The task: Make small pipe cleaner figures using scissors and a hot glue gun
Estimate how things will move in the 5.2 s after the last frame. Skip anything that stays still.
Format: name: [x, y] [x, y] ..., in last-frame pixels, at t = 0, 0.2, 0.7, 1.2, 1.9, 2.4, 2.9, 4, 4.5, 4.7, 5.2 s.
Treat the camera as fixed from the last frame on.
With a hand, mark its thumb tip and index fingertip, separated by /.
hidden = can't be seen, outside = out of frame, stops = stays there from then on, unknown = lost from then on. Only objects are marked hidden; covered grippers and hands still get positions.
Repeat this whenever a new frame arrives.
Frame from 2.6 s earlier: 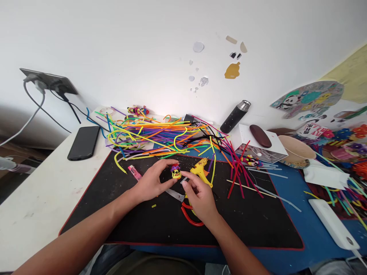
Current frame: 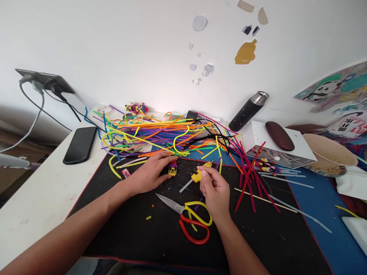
small yellow and purple pipe cleaner figure head: [173, 168] [172, 169] [174, 170] [174, 170] [174, 172] [178, 170] [194, 165] [193, 163] [193, 163] [192, 163] [195, 165]
left hand: [170, 173]/[178, 159] [170, 173]/[179, 158] [162, 180]/[165, 167] [176, 215]/[163, 216] [177, 179]/[185, 163] [180, 174]/[186, 163] [195, 167]/[200, 158] [194, 167]/[199, 155] [193, 167]/[198, 154] [192, 167]/[198, 154] [196, 172]/[198, 154]
right hand: [204, 170]/[196, 170] [202, 172]/[194, 171] [194, 187]/[186, 187] [178, 215]/[171, 213] [211, 218]/[202, 223] [210, 217]/[201, 221] stops

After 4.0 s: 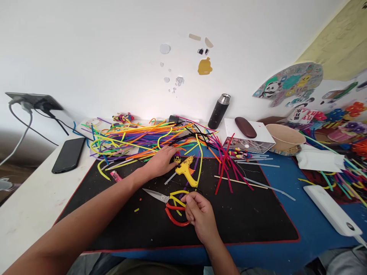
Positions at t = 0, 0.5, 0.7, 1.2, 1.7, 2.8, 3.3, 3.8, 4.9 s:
small yellow and purple pipe cleaner figure head: [177, 159] [176, 159] [176, 159] [175, 157] [170, 158] [169, 170] [166, 179] [165, 178] [169, 186]
left hand: [177, 162]/[181, 151] [177, 162]/[180, 150] [176, 163]/[180, 150] [175, 162]/[178, 148] [168, 164]/[172, 149] [168, 178]/[171, 161] [165, 187]/[170, 171] [165, 186]/[169, 171] [166, 193]/[173, 178]
right hand: [188, 195]/[182, 203] [188, 195]/[182, 203] [187, 195]/[182, 203] [188, 195]/[182, 203] [187, 195]/[183, 203] [187, 194]/[182, 202] [187, 195]/[182, 202] [186, 193]/[182, 200] [175, 202]/[173, 189]

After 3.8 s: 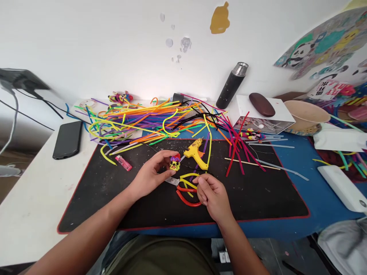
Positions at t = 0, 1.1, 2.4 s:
small yellow and purple pipe cleaner figure head: [175, 162] [179, 169] [182, 143]
left hand: [176, 170]/[178, 155] [177, 177]/[183, 161] [182, 147]/[185, 138]
right hand: [199, 177]/[194, 183] [188, 186]/[183, 172] [192, 184]/[184, 184]

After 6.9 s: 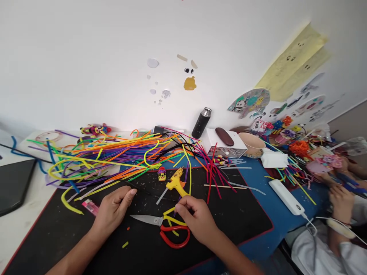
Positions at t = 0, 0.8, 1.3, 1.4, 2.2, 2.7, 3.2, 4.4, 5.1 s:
multicolored pipe cleaner figure body: [221, 161] [221, 161] [221, 161] [221, 161] [221, 161] [223, 161] [222, 160] [176, 181] [181, 178]
right hand: [176, 205]/[177, 215] [185, 174]/[184, 179] [212, 161]/[211, 165] [228, 159]/[226, 163] [227, 160]/[228, 160] [228, 160]/[231, 162] [231, 158]/[234, 161] [190, 169]/[189, 176] [187, 176]/[187, 179]

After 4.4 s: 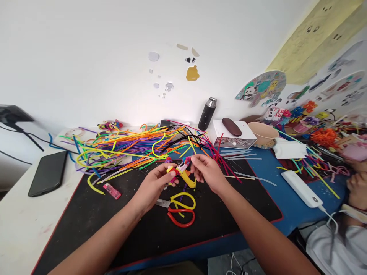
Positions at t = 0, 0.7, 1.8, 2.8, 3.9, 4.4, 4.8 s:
multicolored pipe cleaner figure body: [178, 167] [184, 166] [232, 143] [228, 146] stops
left hand: [177, 172]/[177, 168] [177, 176]/[182, 169] [168, 183]/[171, 170] [163, 178]/[165, 172] [164, 179]/[167, 175] [165, 179]/[167, 178] [165, 180]/[167, 178]
right hand: [191, 156]/[192, 164] [189, 163]/[190, 167] [237, 141]/[236, 141] [231, 143]/[229, 141] [230, 145]/[229, 149] [214, 158]/[217, 163] [211, 159]/[214, 165]

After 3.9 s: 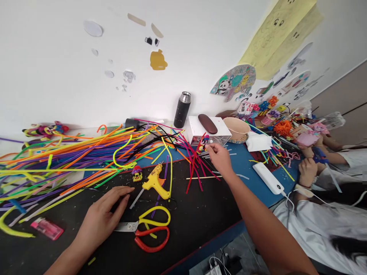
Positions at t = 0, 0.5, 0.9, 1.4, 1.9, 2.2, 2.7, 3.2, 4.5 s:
red pipe cleaner: [194, 163] [191, 162] [188, 164] [192, 163] [179, 174] stops
left hand: [128, 197]/[133, 191] [130, 198]/[134, 193] [130, 198]/[134, 194] [129, 198]/[134, 195] [117, 198]/[124, 193] [113, 193]/[119, 189] [113, 192]/[121, 189] [111, 191]/[120, 187] [95, 199]/[97, 213]
right hand: [206, 144]/[205, 148] [191, 159]/[194, 165] [187, 162]/[191, 168] [192, 162]/[195, 166] [183, 158]/[184, 162] [176, 147]/[177, 147] [172, 145]/[173, 146] [176, 139]/[181, 146] [180, 159]/[189, 167]

